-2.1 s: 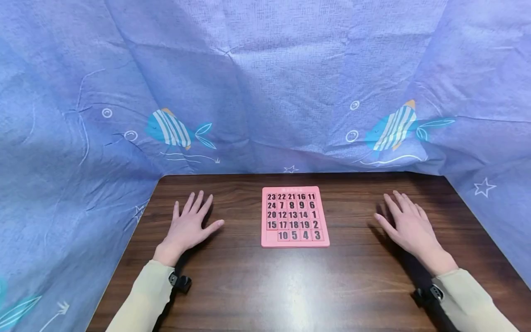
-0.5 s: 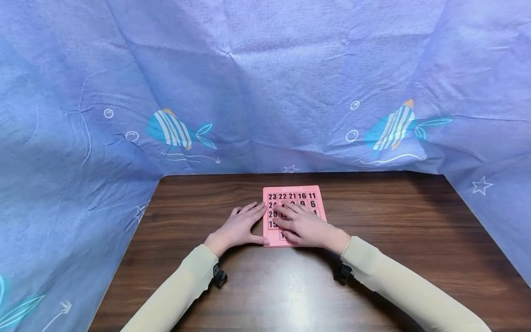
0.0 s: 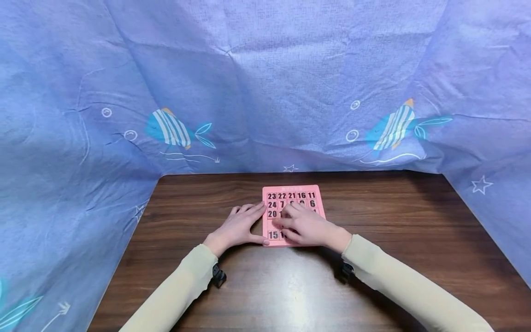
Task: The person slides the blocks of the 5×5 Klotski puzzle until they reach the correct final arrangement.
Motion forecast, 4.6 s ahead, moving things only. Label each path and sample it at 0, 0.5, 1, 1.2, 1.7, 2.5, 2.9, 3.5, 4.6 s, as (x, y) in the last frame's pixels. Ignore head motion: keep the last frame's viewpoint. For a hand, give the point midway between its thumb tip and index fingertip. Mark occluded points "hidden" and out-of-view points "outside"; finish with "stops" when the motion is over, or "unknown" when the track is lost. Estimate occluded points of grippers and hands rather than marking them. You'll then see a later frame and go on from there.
pink tile 24: (272, 205) (272, 205) (272, 206) (272, 211) (272, 216) stops
right hand: (277, 228) (278, 232) (276, 213) (277, 220) (275, 206) (282, 203) (276, 206) (291, 202) (303, 203)

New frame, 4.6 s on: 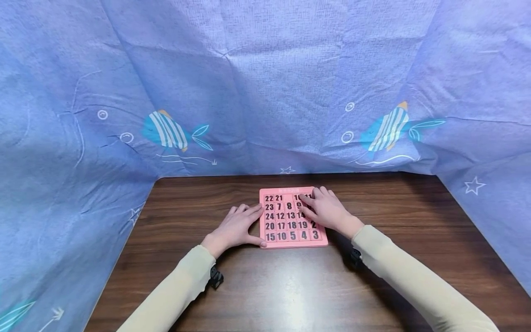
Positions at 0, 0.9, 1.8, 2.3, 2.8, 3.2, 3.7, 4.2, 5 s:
right hand: (300, 204) (309, 203) (307, 209) (311, 213) (309, 207) (313, 220) (314, 219) (312, 214) (319, 234)

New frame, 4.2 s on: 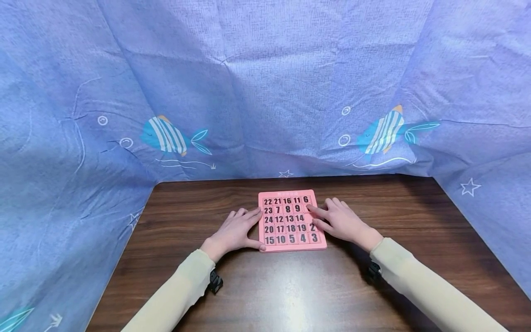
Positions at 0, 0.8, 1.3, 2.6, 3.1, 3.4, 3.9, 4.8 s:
pink tile 2: (313, 228) (312, 223) (309, 218) stops
pink tile 3: (314, 238) (314, 238) (314, 238) (312, 227) stops
pink tile 4: (303, 239) (303, 239) (303, 239) (303, 239) (305, 239) (314, 238) hidden hidden
pink tile 5: (292, 239) (292, 239) (292, 239) (292, 239) (292, 239) (292, 239) (292, 239) (303, 239)
right hand: (311, 216) (318, 236) (316, 230) (319, 239) (309, 253) (318, 252) (303, 251) (307, 247)

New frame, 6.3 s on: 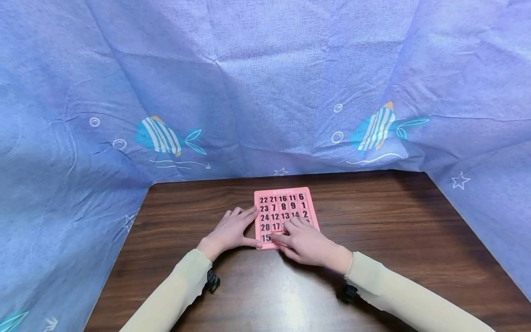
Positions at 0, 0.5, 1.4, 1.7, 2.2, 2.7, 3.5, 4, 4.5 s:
pink tile 15: (266, 238) (276, 238) hidden hidden hidden hidden hidden (277, 238) (277, 238)
right hand: (275, 245) (276, 246) (270, 235) (271, 242) (270, 244) (268, 227) (266, 233) (266, 222) (266, 228)

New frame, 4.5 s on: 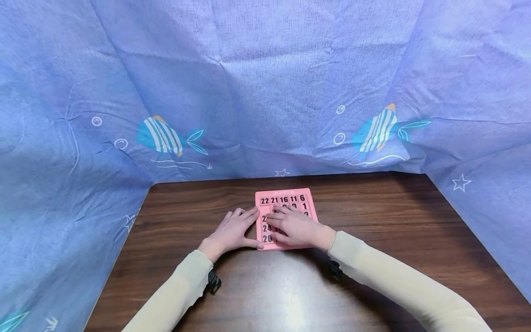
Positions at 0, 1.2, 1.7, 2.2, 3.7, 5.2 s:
right hand: (268, 228) (269, 213) (265, 213) (277, 208) (292, 206) (295, 207)

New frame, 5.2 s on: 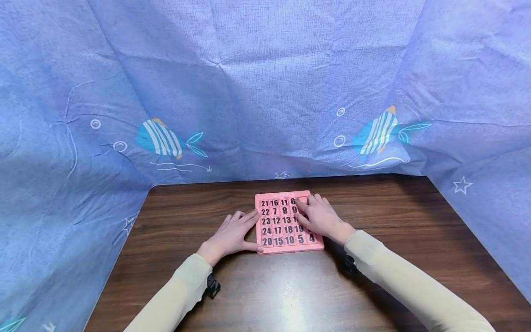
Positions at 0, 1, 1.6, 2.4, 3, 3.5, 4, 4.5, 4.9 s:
right hand: (295, 209) (304, 213) (305, 214) (313, 230) (308, 220) (313, 238) (309, 232) (319, 249) (318, 247)

